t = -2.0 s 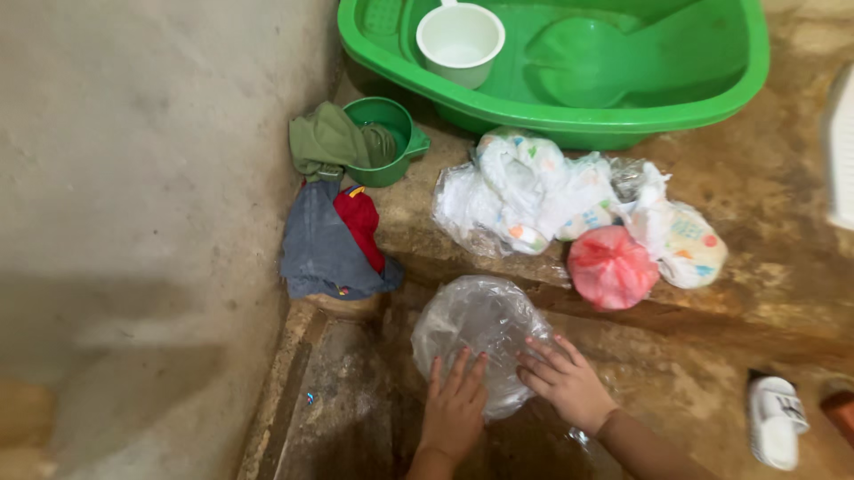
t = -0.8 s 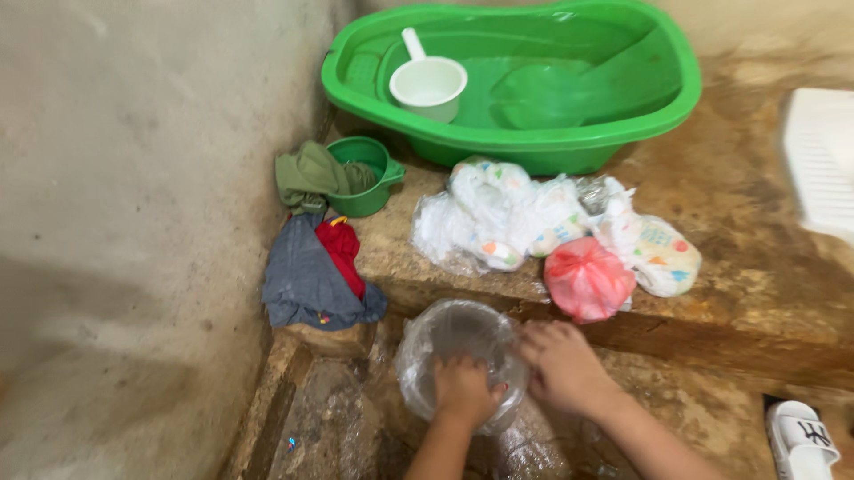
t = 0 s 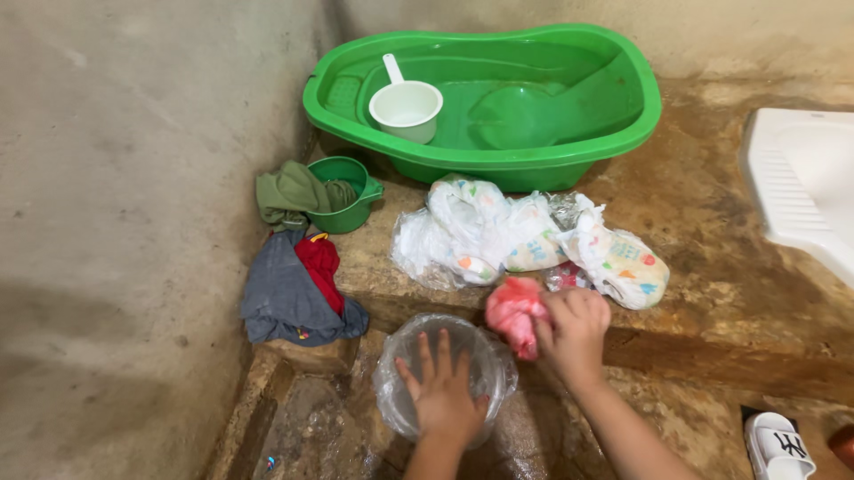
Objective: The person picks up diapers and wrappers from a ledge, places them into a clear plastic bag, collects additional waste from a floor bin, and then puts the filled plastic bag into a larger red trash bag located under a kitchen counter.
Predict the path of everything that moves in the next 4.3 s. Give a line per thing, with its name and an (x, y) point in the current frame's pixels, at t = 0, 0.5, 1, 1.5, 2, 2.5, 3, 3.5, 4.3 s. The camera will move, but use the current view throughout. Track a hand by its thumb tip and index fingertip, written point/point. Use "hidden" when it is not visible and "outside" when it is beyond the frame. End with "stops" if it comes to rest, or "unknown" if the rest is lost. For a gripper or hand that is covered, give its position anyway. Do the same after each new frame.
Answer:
knotted red plastic bag: (520, 315) (497, 343) (498, 340) (449, 358) (449, 358) (449, 358) (449, 358) hidden hidden
used diaper with red and teal prints: (618, 261) (618, 261) (618, 261) (618, 261) (609, 212) (616, 232) (392, 370) (374, 411) (345, 430)
left hand: (483, 399)/(461, 348) (460, 378)/(455, 329) (492, 389)/(490, 354) (549, 369)/(545, 318) (538, 359)/(530, 311) (537, 361)/(521, 298) (464, 388)/(427, 338) (446, 426)/(427, 394) (510, 405)/(494, 355)
right hand: (536, 314)/(541, 299) (504, 362)/(494, 339) (513, 378)/(508, 362) (569, 314)/(570, 290) (553, 264)/(573, 232) (624, 265)/(620, 255) (502, 327)/(490, 311) (473, 393)/(455, 385) (543, 322)/(548, 280)

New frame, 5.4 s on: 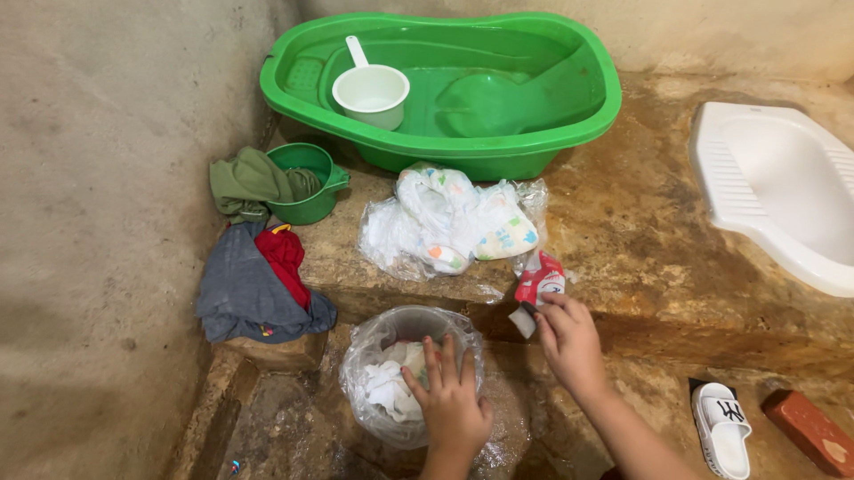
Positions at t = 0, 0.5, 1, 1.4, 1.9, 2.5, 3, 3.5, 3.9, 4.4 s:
red and white toothpaste box: (539, 287) (411, 329) (414, 341) (310, 283) stops
crumpled white printed diaper: (438, 197) (438, 197) (438, 197) (438, 197) (438, 197) (438, 197) (514, 184) (464, 154) (321, 276) (350, 303)
left hand: (481, 402)/(466, 350) (429, 385)/(419, 338) (445, 392)/(429, 352) (448, 388)/(422, 345) (456, 380)/(434, 336) (466, 368)/(449, 312) (480, 376)/(461, 313) (451, 330)/(424, 274) (443, 336)/(391, 269) (407, 345)/(397, 312)
right hand: (540, 318)/(540, 310) (456, 366)/(453, 357) (457, 354)/(462, 351) (457, 255)/(484, 215) (488, 249)/(486, 243) (505, 263)/(540, 237) (536, 242)/(563, 198) (528, 220)/(529, 198) (475, 249)/(465, 231) (417, 333)/(403, 321)

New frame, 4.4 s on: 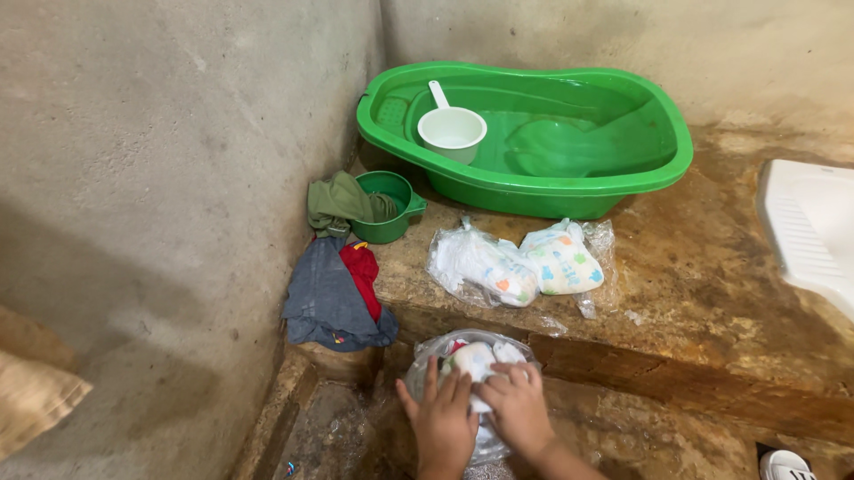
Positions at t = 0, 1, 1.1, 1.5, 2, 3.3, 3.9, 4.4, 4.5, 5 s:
crumpled white printed diaper: (480, 369) (517, 412) (517, 412) (517, 412) (517, 412) hidden hidden hidden hidden hidden
white diaper in clear plastic: (480, 268) (480, 268) (483, 267) (481, 276) (488, 380) (449, 384) (433, 404) stops
folded diaper with colorful prints: (563, 259) (563, 259) (563, 259) (563, 259) (563, 259) (563, 259) (563, 259) (598, 302) (597, 305) (471, 324)
left hand: (473, 412)/(468, 374) (486, 391)/(464, 349) (490, 397)/(465, 353) (487, 392)/(458, 345) (496, 407)/(471, 355) (459, 418)/(458, 390) (485, 429)/(483, 381) (488, 460)/(491, 407) (495, 465)/(494, 408) (434, 424)/(414, 374)
right hand: (485, 400)/(474, 385) (494, 314)/(511, 275) (496, 316)/(508, 271) (519, 305)/(519, 294) (531, 383)/(527, 364) (478, 417)/(483, 396) (552, 359)/(565, 329) (555, 352)/(567, 319) (559, 349)/(562, 320) (490, 357)/(493, 338)

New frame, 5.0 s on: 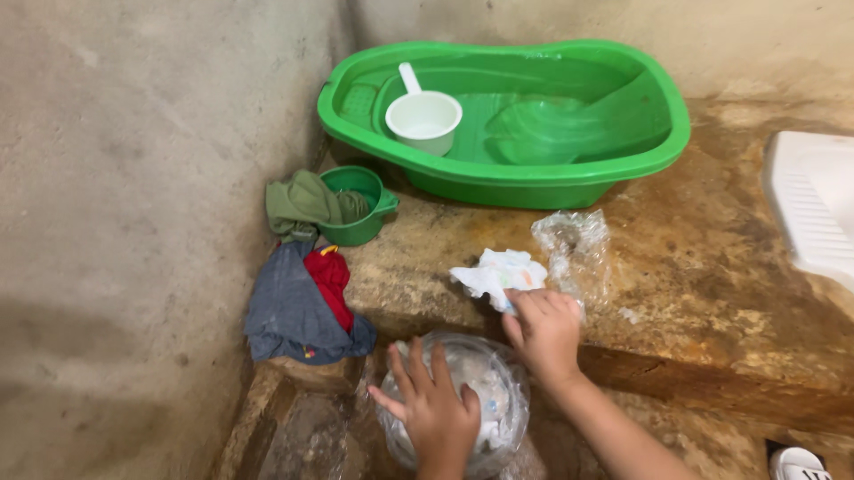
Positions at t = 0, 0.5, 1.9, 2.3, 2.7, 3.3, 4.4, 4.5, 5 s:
folded diaper with colorful prints: (504, 277) (426, 375) (476, 385) stops
crumpled clear plastic wrapper: (575, 251) (575, 251) (519, 250) (509, 326) (514, 370) (471, 363) (468, 348) (470, 349) (480, 352)
small white scrap: (628, 315) (628, 315) (628, 315) (628, 315) (628, 315) (628, 315) (628, 315) (628, 315) (576, 325)
left hand: (463, 390)/(435, 345) (438, 397)/(438, 371) (488, 383)/(469, 344) (494, 372)/(461, 320) (486, 373)/(483, 367) (480, 391)/(468, 370) (499, 392)/(486, 352) (507, 386)/(494, 351) (520, 385)/(508, 353)
right hand: (508, 316)/(508, 296) (466, 422)/(453, 400) (533, 327)/(523, 295) (556, 369)/(549, 352) (539, 362)/(547, 350) (517, 380)/(491, 351) (546, 382)/(530, 346) (568, 362)/(564, 330) (579, 312)/(573, 288)

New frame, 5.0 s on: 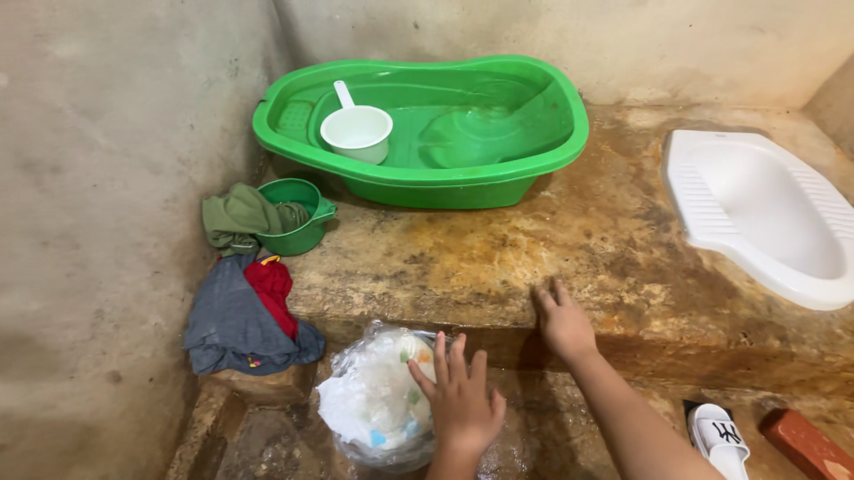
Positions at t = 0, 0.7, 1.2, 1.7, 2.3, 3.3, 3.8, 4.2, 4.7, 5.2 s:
small white scrap: (549, 328) (474, 345) hidden hidden hidden hidden hidden hidden hidden hidden
left hand: (491, 389)/(478, 357) (440, 378)/(411, 351) (444, 392)/(412, 356) (433, 398)/(399, 366) outside/(449, 452) outside unknown
right hand: (547, 310)/(540, 287) (480, 343)/(466, 334) (476, 354)/(472, 345) (476, 378)/(471, 353) outside/(533, 437) unknown

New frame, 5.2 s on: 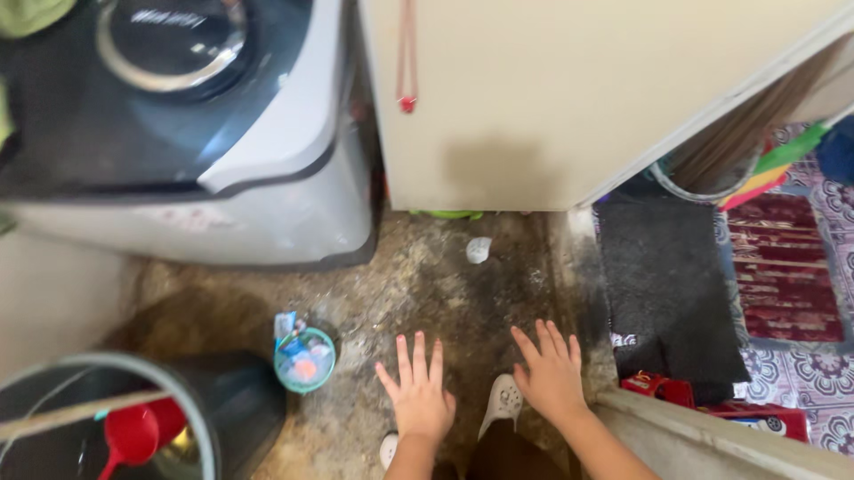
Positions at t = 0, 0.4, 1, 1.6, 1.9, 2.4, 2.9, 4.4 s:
crumpled white paper wrapper: (478, 249) (478, 249) (478, 249) (411, 247) (403, 258) (415, 262) (416, 253) (411, 261)
blue and white sachet: (284, 327) (284, 327) (284, 327) (284, 327) (284, 327) (284, 327) (284, 327) (386, 264)
left hand: (445, 396)/(435, 342) (456, 345)/(455, 303) (426, 314)/(419, 287) (426, 294)/(406, 273) (425, 287)/(411, 268) (417, 292)/(410, 285) (416, 285)/(410, 276) (405, 279)/(396, 273)
right hand: (519, 368)/(515, 324) (511, 324)/(509, 296) (438, 278)/(429, 264) (437, 281)/(423, 273) (440, 286)/(424, 283) (440, 283)/(429, 280) (410, 254)/(400, 243) (402, 262)/(382, 250)

